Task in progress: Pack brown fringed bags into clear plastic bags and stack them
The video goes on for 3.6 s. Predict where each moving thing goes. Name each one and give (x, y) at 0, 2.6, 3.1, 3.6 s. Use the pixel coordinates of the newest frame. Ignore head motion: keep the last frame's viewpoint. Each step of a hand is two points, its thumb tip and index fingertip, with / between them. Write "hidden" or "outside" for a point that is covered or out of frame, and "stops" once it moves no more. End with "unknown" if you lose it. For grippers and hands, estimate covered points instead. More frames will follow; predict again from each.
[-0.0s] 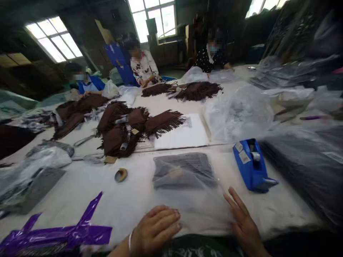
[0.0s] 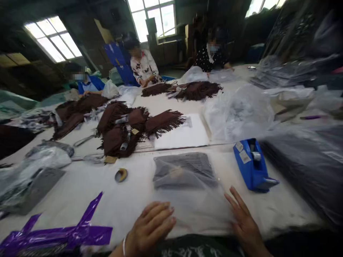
clear plastic bag containing a brown fringed bag: (186, 182) (181, 174) (183, 178) (183, 173)
left hand: (166, 227)/(174, 219) (161, 196)/(165, 194) (157, 205)/(162, 202) (147, 217)/(168, 201)
right hand: (236, 219)/(225, 196) (185, 225)/(181, 222) (177, 174)/(178, 161) (193, 193)/(184, 185)

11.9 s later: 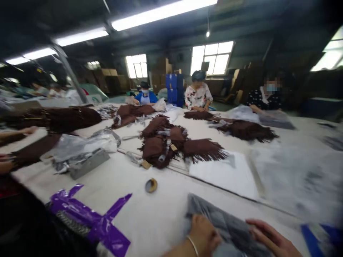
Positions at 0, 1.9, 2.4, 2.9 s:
clear plastic bag containing a brown fringed bag: (228, 232) (241, 249) (227, 249) (226, 251)
left hand: (219, 236)/(217, 229) (220, 242)/(228, 244) (185, 221)/(181, 229) (185, 224)/(182, 229)
right hand: (245, 222)/(242, 217) (227, 251)/(220, 247) (198, 228)/(201, 228) (201, 212)/(201, 204)

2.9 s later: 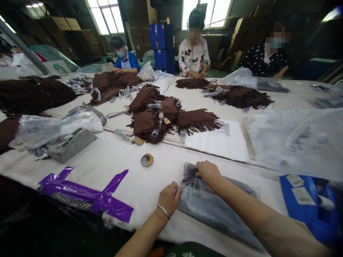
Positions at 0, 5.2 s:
left hand: (181, 188)/(178, 193) (132, 127)/(131, 127)

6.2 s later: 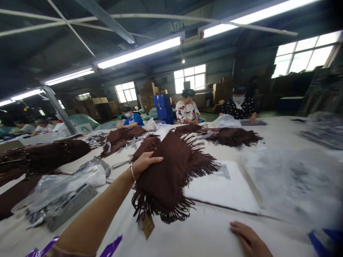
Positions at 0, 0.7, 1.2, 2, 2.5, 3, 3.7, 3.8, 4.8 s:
brown fringed bag with tag and wrapped strap: (167, 173) outside outside outside outside outside outside outside outside
left hand: (164, 160)/(165, 157) outside/(283, 254) outside (213, 226)/(225, 214) outside/(237, 220) (200, 235)/(209, 229) outside outside (191, 233)/(191, 235)

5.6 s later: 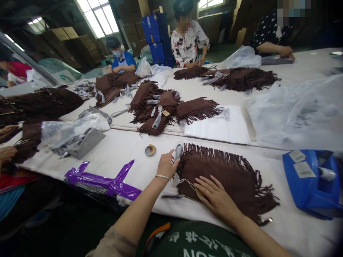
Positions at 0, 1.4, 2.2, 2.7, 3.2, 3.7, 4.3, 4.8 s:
left hand: (180, 160)/(175, 151) (190, 214)/(190, 214) (169, 188)/(173, 191) (183, 175)/(188, 175) (177, 163)/(180, 158) (196, 176)/(200, 167) (234, 207)/(244, 191) (249, 213)/(260, 204)
right hand: (202, 197)/(194, 185) (199, 206)/(197, 206) (205, 212)/(192, 195) (211, 200)/(194, 191) (212, 209)/(196, 198) (212, 221)/(201, 205) (300, 234)/(276, 219) (294, 206)/(262, 199)

